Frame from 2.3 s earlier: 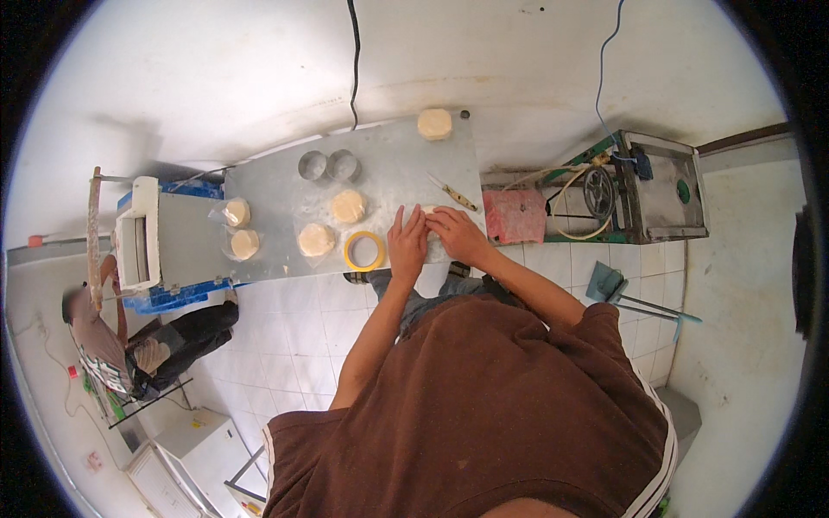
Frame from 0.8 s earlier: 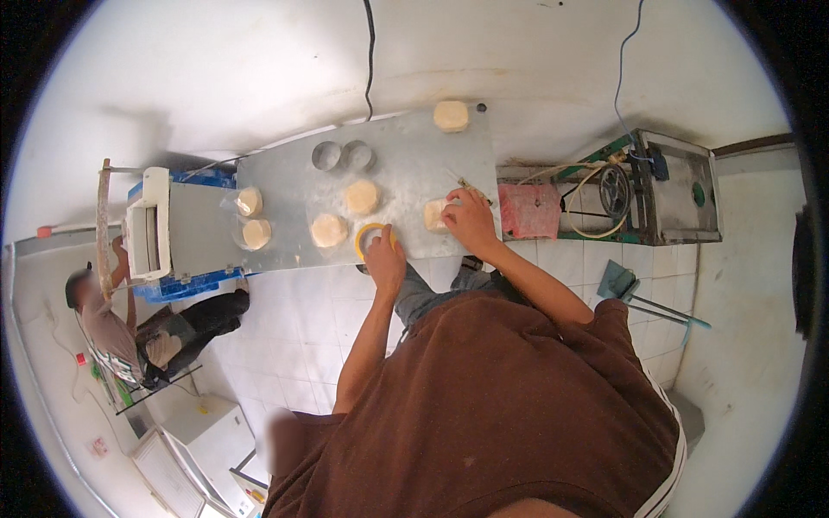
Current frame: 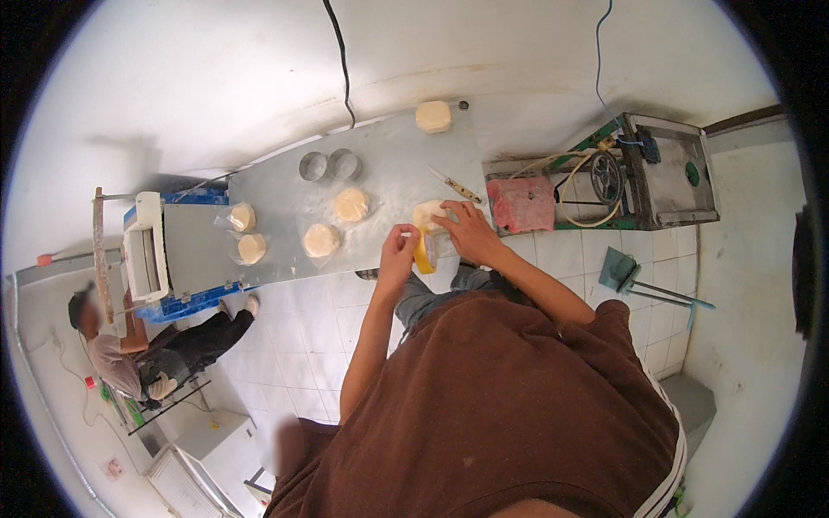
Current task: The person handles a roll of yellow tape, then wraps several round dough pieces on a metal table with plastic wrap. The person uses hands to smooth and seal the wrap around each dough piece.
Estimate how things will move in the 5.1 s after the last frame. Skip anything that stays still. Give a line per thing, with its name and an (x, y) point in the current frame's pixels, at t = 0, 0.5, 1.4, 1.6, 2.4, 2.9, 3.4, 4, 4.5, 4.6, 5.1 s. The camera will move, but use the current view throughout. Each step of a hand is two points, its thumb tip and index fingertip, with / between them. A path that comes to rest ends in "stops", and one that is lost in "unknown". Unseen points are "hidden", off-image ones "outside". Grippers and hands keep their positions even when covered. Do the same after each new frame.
yellow tape roll: (421, 254) (431, 270) (434, 272) (432, 271) (424, 269) (433, 263) (447, 255) (461, 247) (452, 222) (448, 216) (449, 214)
left hand: (416, 234)/(419, 232) (440, 248)/(438, 243) (446, 253)/(446, 249) (443, 253)/(441, 250) (440, 250)/(438, 248) (438, 243)/(437, 238) (436, 237)/(436, 226) (438, 233)/(443, 213) (441, 230)/(442, 222) stops
right hand: (455, 235)/(436, 217) (455, 234)/(435, 219) (451, 232)/(435, 218) (451, 232)/(437, 215) (437, 216)/(442, 200) (434, 273)/(436, 269) (448, 270)/(451, 264) (463, 253)/(463, 252) (460, 215)/(463, 220) (454, 210)/(460, 211) (453, 212)/(461, 207)

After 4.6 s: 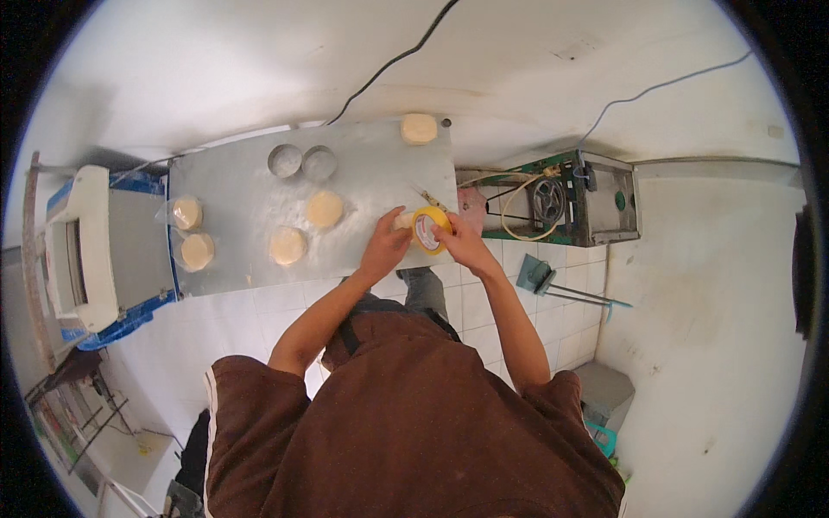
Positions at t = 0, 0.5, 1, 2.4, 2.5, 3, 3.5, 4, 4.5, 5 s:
left hand: (409, 240)/(409, 233) (410, 242)/(408, 235) (400, 230)/(398, 224) (414, 208)/(406, 192) (414, 206)/(406, 190) (402, 207)/(399, 186) (406, 239)/(406, 215) (413, 259)/(413, 232) (412, 236)/(410, 229) (410, 233)/(405, 223)
right hand: (434, 223)/(433, 224) (428, 224)/(431, 219) (420, 236)/(426, 224) (415, 237)/(425, 229) (415, 237)/(426, 233) (415, 240)/(423, 240) (427, 234)/(433, 231) (437, 221)/(439, 220) (431, 229)/(436, 225) (428, 226)/(434, 226)

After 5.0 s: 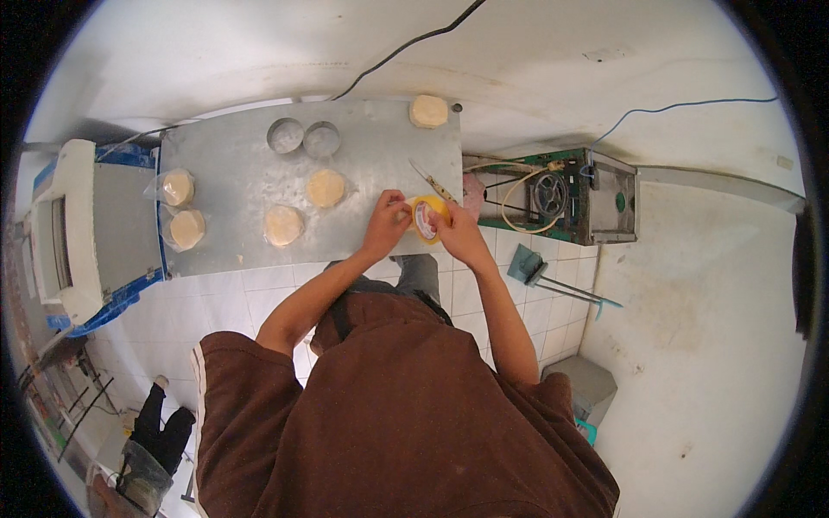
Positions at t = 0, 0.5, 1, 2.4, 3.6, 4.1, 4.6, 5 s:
yellow tape roll: (430, 219) (428, 204) (427, 197) (428, 195) (427, 191) (430, 190) (444, 186) (438, 189)
left hand: (410, 218)/(406, 207) (412, 218)/(397, 191) (414, 220)/(403, 194) (421, 234)/(412, 213) (421, 228)/(414, 216) (420, 228)/(414, 217) (421, 222)/(413, 216) (421, 219)/(410, 206)
right hand: (431, 213)/(437, 212) (422, 187)/(429, 196) (414, 177)/(433, 189) (410, 174)/(432, 183) (409, 169)/(428, 181) (413, 168)/(432, 182) (441, 160)/(442, 171) (430, 165)/(434, 178)

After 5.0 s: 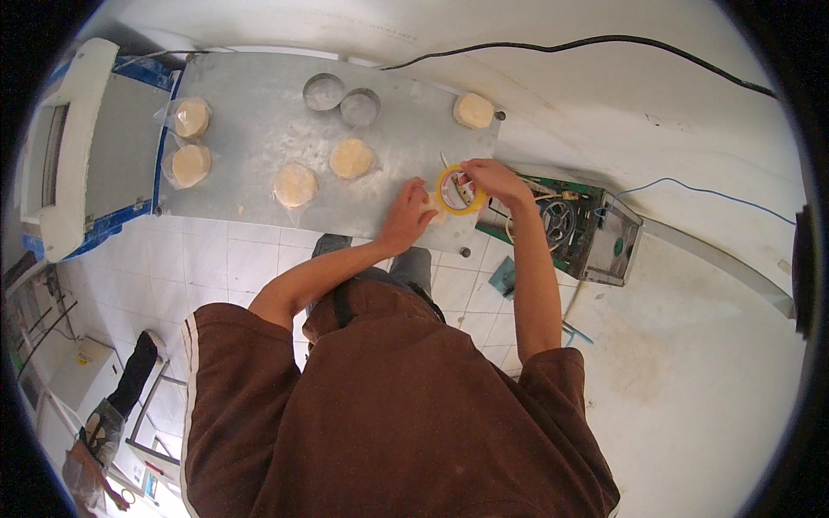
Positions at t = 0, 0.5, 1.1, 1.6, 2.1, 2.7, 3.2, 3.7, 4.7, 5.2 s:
yellow tape roll: (460, 189) (453, 190) (447, 194) (445, 192) (445, 197) (447, 216) (450, 217) (433, 243) (442, 242) (441, 240)
left hand: (434, 213)/(427, 198) (435, 211)/(426, 180) (429, 211)/(426, 182) (430, 211)/(427, 185) (426, 211)/(426, 189) (422, 210)/(426, 189) (425, 210)/(434, 192) (422, 213)/(433, 195) (418, 224)/(431, 206) (418, 236)/(430, 203)
right hand: (460, 164)/(458, 178) (450, 164)/(451, 179) (440, 166)/(452, 185) (434, 163)/(450, 177) (437, 172)/(451, 183) (438, 188)/(457, 197) (447, 213)/(460, 191) (434, 231)/(445, 212) (436, 232)/(444, 214) (437, 224)/(448, 202)

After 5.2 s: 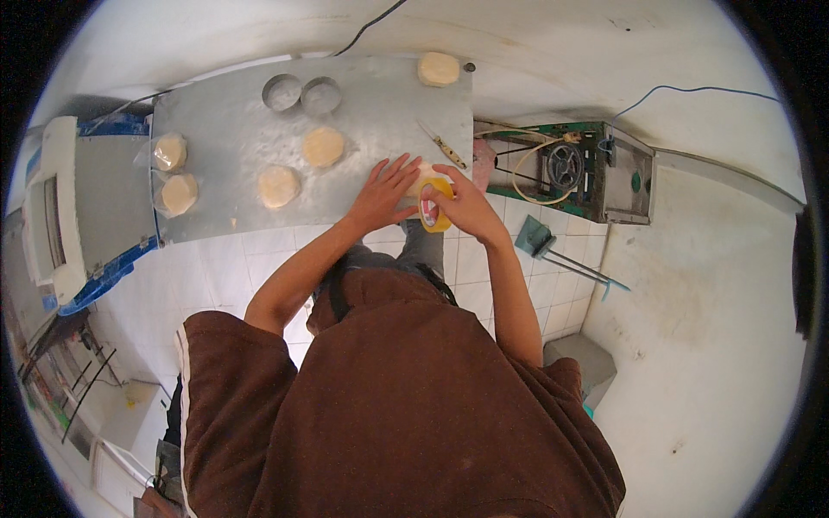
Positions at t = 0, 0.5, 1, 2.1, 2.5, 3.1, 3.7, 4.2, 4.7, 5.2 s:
yellow tape roll: (435, 206) (446, 196) (435, 204) (412, 216) (404, 224) (402, 225) (397, 221) (393, 221) (393, 229) (392, 229)
left hand: (416, 208)/(418, 171) (422, 194)/(420, 168) (416, 191)/(427, 171) (403, 197)/(424, 171) (395, 192)/(420, 170) (395, 190)/(421, 167) (390, 188)/(419, 165) (387, 204)/(416, 179) (388, 204)/(403, 182) (398, 222)/(396, 226)
right hand: (427, 190)/(435, 166) (443, 182)/(446, 162) (432, 189)/(437, 172) (405, 214)/(415, 196) (395, 217)/(408, 200) (405, 207)/(413, 200) (389, 216)/(404, 214) (380, 223)/(408, 206) (382, 224)/(398, 202) (405, 228)/(402, 226)

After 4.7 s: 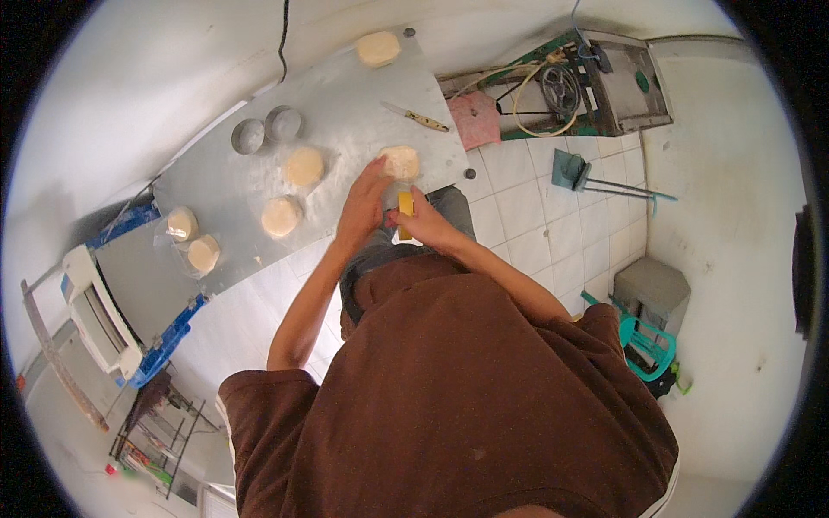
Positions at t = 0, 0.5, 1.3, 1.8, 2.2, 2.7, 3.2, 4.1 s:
small knife: (420, 118) (420, 118) (409, 105) (400, 182) stops
left hand: (387, 194)/(390, 168) (403, 206)/(405, 210) (394, 203)/(388, 211) (400, 200)/(392, 208) (403, 200)/(394, 207) (405, 200)/(395, 208) (404, 204)/(395, 214) (410, 202)/(397, 210)
right hand: (391, 214)/(401, 186) (414, 210)/(412, 208) (420, 119)/(425, 113) (424, 183)/(401, 171) (427, 185)/(405, 171) (426, 188)/(408, 176) (428, 187)/(403, 169) (420, 193)/(406, 182)

